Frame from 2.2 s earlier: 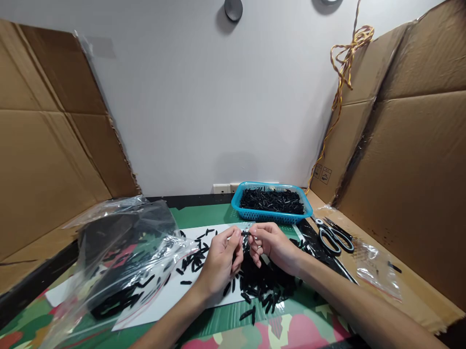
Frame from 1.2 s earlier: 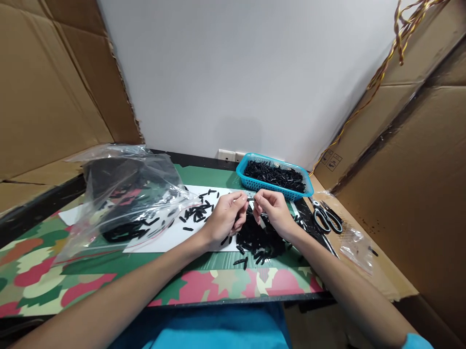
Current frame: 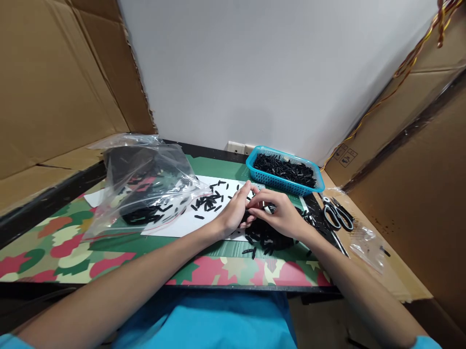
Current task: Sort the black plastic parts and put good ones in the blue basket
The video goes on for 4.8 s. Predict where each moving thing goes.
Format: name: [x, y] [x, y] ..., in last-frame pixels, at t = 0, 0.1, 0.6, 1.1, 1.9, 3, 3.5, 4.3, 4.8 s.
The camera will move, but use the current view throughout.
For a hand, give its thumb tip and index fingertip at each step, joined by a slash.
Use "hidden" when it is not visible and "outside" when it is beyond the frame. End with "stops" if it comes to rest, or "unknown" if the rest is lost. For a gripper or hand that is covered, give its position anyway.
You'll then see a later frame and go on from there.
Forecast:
handful of black plastic parts: [246, 215] [246, 216] [246, 213] [246, 206] [247, 204] [247, 205] [244, 208] hidden hidden
left hand: [253, 179]/[260, 197] [254, 179]/[261, 197] [257, 178]/[261, 196] [261, 185]/[256, 199] [260, 184]/[256, 197] [261, 184]/[255, 194] [256, 181]/[257, 193] [258, 183]/[259, 191] [260, 184]/[258, 193]
right hand: [249, 209]/[246, 211] [249, 209]/[246, 211] [249, 208]/[250, 209] [264, 186]/[265, 190] [263, 187]/[262, 189] [262, 187]/[260, 189] [305, 165]/[302, 167] [248, 207]/[248, 211] [262, 188]/[263, 194]

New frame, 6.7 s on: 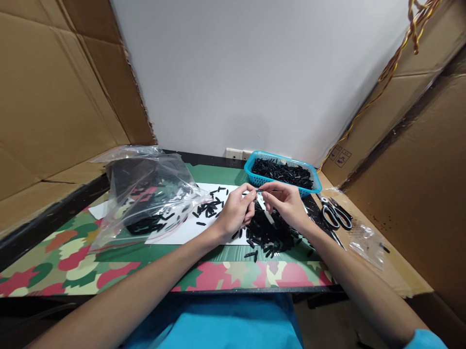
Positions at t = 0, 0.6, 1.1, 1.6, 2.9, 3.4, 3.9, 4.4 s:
handful of black plastic parts: hidden hidden hidden hidden [239, 213] [245, 221] stops
left hand: [260, 189]/[256, 197] [261, 189]/[256, 200] [263, 191]/[259, 201] [265, 192]/[259, 202] [246, 180]/[256, 196] [250, 185]/[264, 200] [257, 188]/[261, 206] [259, 189]/[255, 211]
right hand: [261, 194]/[259, 192] [259, 196]/[259, 193] [261, 193]/[261, 192] [261, 193]/[259, 190] [293, 172]/[293, 175] [246, 223]/[252, 223] [250, 218]/[249, 219] [253, 216]/[250, 221]

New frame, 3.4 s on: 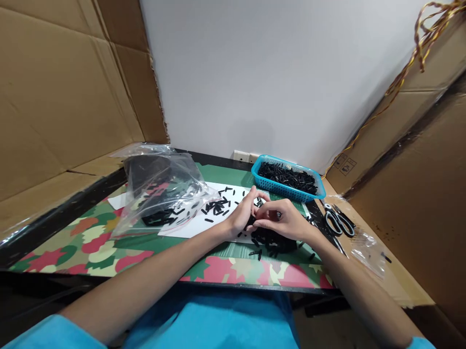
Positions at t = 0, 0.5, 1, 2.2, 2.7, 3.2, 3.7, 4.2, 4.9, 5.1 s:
left hand: [258, 185]/[270, 200] [264, 188]/[267, 206] [266, 190]/[261, 210] [266, 194]/[258, 207] [265, 194]/[260, 207] stops
right hand: [253, 221]/[258, 221] [257, 216]/[255, 218] [259, 215]/[256, 220] [266, 195]/[266, 199] [267, 193]/[269, 199] [267, 192]/[267, 198] [264, 195]/[266, 201] [264, 195]/[265, 202] [265, 195]/[266, 200] [266, 195]/[266, 197]

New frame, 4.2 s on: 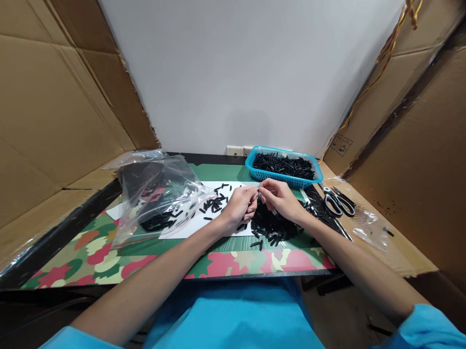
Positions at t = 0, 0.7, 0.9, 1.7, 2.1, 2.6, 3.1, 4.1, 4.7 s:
left hand: [261, 186]/[256, 200] [261, 186]/[255, 199] [260, 185]/[256, 198] [259, 184]/[256, 198] [259, 184]/[256, 198] [254, 181]/[258, 195] [253, 180]/[257, 196] [259, 185]/[253, 202] [263, 185]/[257, 199]
right hand: [257, 188]/[260, 194] [257, 188]/[261, 193] [258, 188]/[260, 190] [256, 191]/[258, 186] [261, 188]/[261, 189] [276, 176]/[274, 177] [248, 207]/[251, 210] [257, 188]/[259, 195] [258, 186]/[261, 195]

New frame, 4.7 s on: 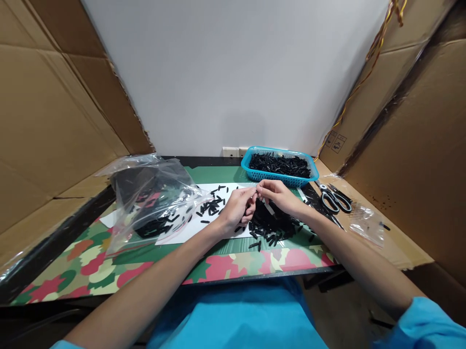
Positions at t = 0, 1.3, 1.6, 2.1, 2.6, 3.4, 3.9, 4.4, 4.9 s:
left hand: [259, 185]/[254, 200] [261, 190]/[252, 205] [257, 184]/[251, 199] [257, 184]/[255, 195] [257, 183]/[253, 195] [249, 180]/[258, 184] [253, 180]/[259, 185] [257, 183]/[253, 190] [256, 180]/[251, 192]
right hand: [254, 186]/[258, 195] [258, 196]/[262, 205] [258, 188]/[258, 196] [260, 183]/[262, 188] [259, 186]/[260, 188] [290, 163]/[288, 163] [252, 201]/[250, 205] [258, 185]/[255, 186] [257, 181]/[253, 183]

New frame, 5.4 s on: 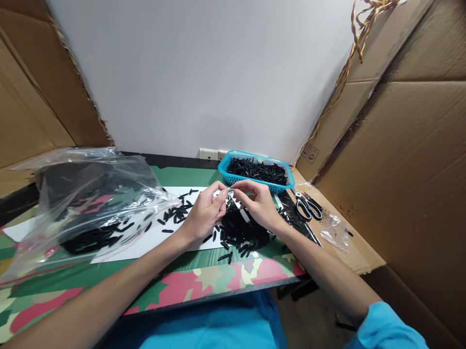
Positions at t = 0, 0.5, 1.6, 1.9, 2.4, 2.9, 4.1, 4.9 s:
handful of black plastic parts: hidden hidden [217, 211] [217, 212] [214, 232] [213, 222] hidden [215, 213]
left hand: [232, 190]/[227, 199] [231, 188]/[224, 201] [226, 189]/[228, 201] [226, 190]/[229, 202] [228, 190]/[229, 213] [226, 192]/[229, 205] [232, 193]/[230, 207] [227, 192]/[226, 206]
right hand: [231, 190]/[229, 192] [232, 190]/[230, 194] [254, 178]/[254, 180] [267, 173]/[266, 166] [216, 225]/[214, 229] [229, 201]/[231, 205] [229, 198]/[233, 202] [264, 174]/[262, 175]

